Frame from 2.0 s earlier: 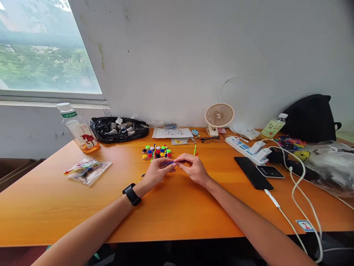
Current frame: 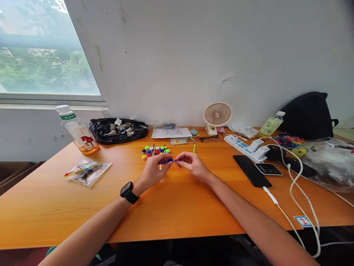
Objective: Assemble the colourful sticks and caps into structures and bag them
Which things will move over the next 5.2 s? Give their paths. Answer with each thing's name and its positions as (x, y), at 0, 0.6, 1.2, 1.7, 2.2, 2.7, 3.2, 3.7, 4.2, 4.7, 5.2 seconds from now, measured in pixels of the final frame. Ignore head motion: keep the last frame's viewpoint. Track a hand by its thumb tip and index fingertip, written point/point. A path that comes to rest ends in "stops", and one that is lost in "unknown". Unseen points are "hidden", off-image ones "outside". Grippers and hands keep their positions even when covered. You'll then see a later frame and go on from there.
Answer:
blue stick: (170, 161) (173, 164) (173, 163) (173, 163) (174, 164) (175, 164) (176, 169) (171, 183) (170, 180) (174, 174) (179, 175)
blue cap: (170, 160) (171, 161) (171, 161) (172, 162) (173, 164) (173, 164) (174, 169) (171, 181) (170, 179) (174, 174) (181, 175)
white stick with cap: (160, 167) (160, 167) (160, 167) (160, 167) (160, 167) (160, 167) (161, 169) (162, 171) (163, 172) (169, 173) (175, 173)
left hand: (174, 163)/(174, 159) (174, 160)/(173, 160) (173, 157)/(171, 159) (173, 158)/(173, 162) (175, 160)/(174, 164) (176, 161)/(174, 164) (177, 165)/(174, 169) (169, 160)/(167, 165) (165, 163)/(159, 168) (175, 164)/(171, 172) (179, 178)/(183, 174)
right hand: (176, 163)/(176, 161) (180, 156)/(177, 151) (188, 148)/(193, 170) (175, 164)/(178, 169) (175, 165)/(177, 169) (174, 165)/(178, 169) (174, 166)/(178, 168) (174, 182)/(173, 177) (179, 177)/(180, 177) (178, 167)/(177, 165) (178, 165)/(179, 168)

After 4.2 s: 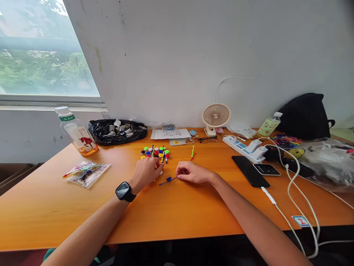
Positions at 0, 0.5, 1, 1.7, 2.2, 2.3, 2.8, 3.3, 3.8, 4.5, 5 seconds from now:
blue stick: (169, 181) (173, 175) (179, 175) (180, 176) (182, 177) (182, 177) (190, 178) (190, 178) (193, 179) stops
blue cap: (169, 180) (173, 175) (180, 175) (181, 176) (184, 177) (183, 178) (188, 178) (188, 178) (192, 179) stops
white stick with cap: (161, 172) (168, 174) (174, 174) (176, 173) (179, 176) (179, 176) (182, 177) (182, 177) (185, 177) (188, 168) (191, 167)
black stick with cap: hidden (166, 177) (169, 176) (169, 174) (172, 174) (172, 174) (176, 174) (176, 173) (186, 170) (187, 163) (190, 161)
yellow stick with cap: hidden hidden hidden (171, 175) (172, 176) (172, 176) (171, 176) (171, 173) (180, 167) (178, 162) (187, 162)
red stick: (192, 157) (192, 157) (192, 157) (192, 157) (192, 157) (192, 157) (189, 156) (187, 155) (192, 152) (196, 150) (196, 150)
left hand: (164, 164)/(158, 169) (174, 165)/(170, 173) (178, 179)/(182, 175) (176, 182)/(174, 176) (176, 182)/(171, 174) (176, 181)/(169, 177) (176, 181)/(174, 171) (171, 176)/(170, 171) (182, 191)/(185, 172) (186, 169)/(184, 171) (196, 195)/(195, 178)
right hand: (178, 178)/(179, 178) (177, 168)/(177, 166) (177, 165)/(178, 168) (176, 166)/(178, 171) (175, 166)/(180, 173) (174, 169)/(177, 172) (188, 155)/(183, 156) (196, 155)/(193, 157) (199, 154)/(195, 155) (205, 157)/(199, 154) (205, 157)/(198, 153)

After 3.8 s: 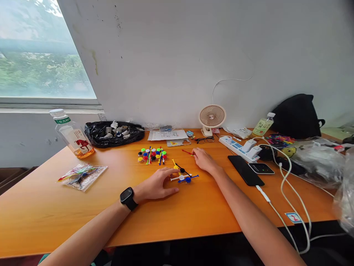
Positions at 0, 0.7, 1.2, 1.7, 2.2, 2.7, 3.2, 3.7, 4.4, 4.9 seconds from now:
blue stick: (189, 179) (189, 181) (189, 181) (192, 169) (189, 167) (188, 167) (192, 169) (192, 171) (191, 164) (190, 169)
blue cap: (188, 180) (188, 180) (188, 180) (191, 169) (188, 168) (188, 167) (191, 170) (191, 170) (191, 166) (191, 166)
white stick with cap: (181, 177) (185, 168) (187, 167) (187, 166) (186, 165) (186, 164) (186, 165) (186, 165) (189, 163) (185, 165)
black stick with cap: (182, 171) (183, 164) (187, 161) stops
yellow stick with cap: (176, 168) (175, 162) (182, 163) stops
left hand: (179, 191)/(181, 172) (182, 170)/(181, 172) (192, 195)/(192, 178) (184, 173)/(188, 173) (183, 167)/(184, 168) (186, 173)/(187, 171) (188, 175)/(191, 174) (190, 186)/(198, 180) (191, 182)/(194, 174) (160, 148)/(161, 147)
right hand: (195, 155)/(192, 156) (202, 157)/(196, 154) stops

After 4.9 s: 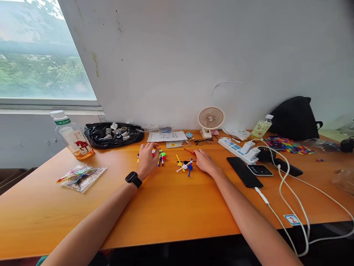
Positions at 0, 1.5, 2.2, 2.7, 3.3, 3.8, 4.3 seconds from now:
red stick: (189, 151) (176, 155) (174, 153) (174, 152) (173, 154) stops
left hand: (159, 149)/(160, 148) (175, 155)/(175, 154) (169, 150)/(174, 150) (172, 154)/(174, 152) (173, 153)/(172, 152) (172, 154)/(170, 154) (171, 156)/(170, 154)
right hand: (199, 157)/(193, 155) (181, 157)/(174, 153) (180, 155)/(174, 153) (182, 153)/(176, 149) (198, 140)/(200, 162) (199, 138)/(195, 152) (207, 137)/(207, 146)

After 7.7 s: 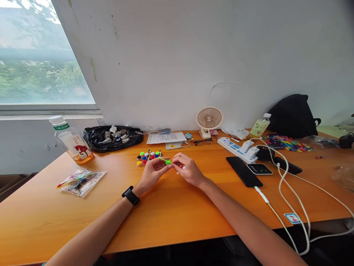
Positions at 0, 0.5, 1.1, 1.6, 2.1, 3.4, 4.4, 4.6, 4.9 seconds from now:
lime green stick: (166, 160) (165, 166) (168, 167) (168, 161) (170, 163) (196, 150) (187, 158) stops
green cap: (168, 163) (168, 166) (170, 164) (167, 161) (170, 163) (196, 148) (190, 159) stops
left hand: (172, 167)/(170, 162) (170, 167)/(171, 164) (169, 165)/(169, 164) (167, 161)/(166, 159) (169, 164)/(168, 162) (155, 162)/(159, 158) (158, 161)/(156, 159) (157, 159)/(155, 157) (154, 160)/(155, 160)
right hand: (172, 164)/(172, 166) (172, 166)/(170, 169) (175, 161)/(171, 158) (182, 153)/(188, 170) (172, 164)/(173, 167) (195, 148)/(198, 149) (189, 153)/(192, 159) stops

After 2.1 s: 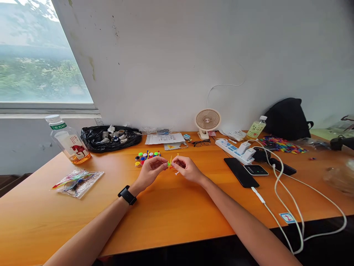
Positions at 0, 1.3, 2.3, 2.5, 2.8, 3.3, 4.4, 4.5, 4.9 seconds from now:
lime green stick: (170, 163) (194, 151) (185, 159) stops
green cap: (169, 164) (195, 149) (188, 159) stops
yellow stick: hidden (159, 160) (159, 160) (159, 160) (159, 160) (159, 160) (162, 160) (162, 159) (165, 154)
left hand: (168, 164)/(167, 163) (154, 162)/(157, 159) (156, 162)/(155, 159) (155, 160)/(153, 158) (152, 161)/(154, 161) (159, 167)/(158, 168) (159, 166)/(157, 167) (158, 166)/(157, 167) (162, 163)/(161, 164)
right hand: (171, 164)/(172, 167) (193, 149)/(196, 150) (187, 153)/(191, 160) (188, 153)/(191, 160) (188, 152)/(191, 159) (189, 153)/(193, 160) (189, 154)/(193, 161) (189, 154)/(193, 161) (187, 151)/(187, 153)

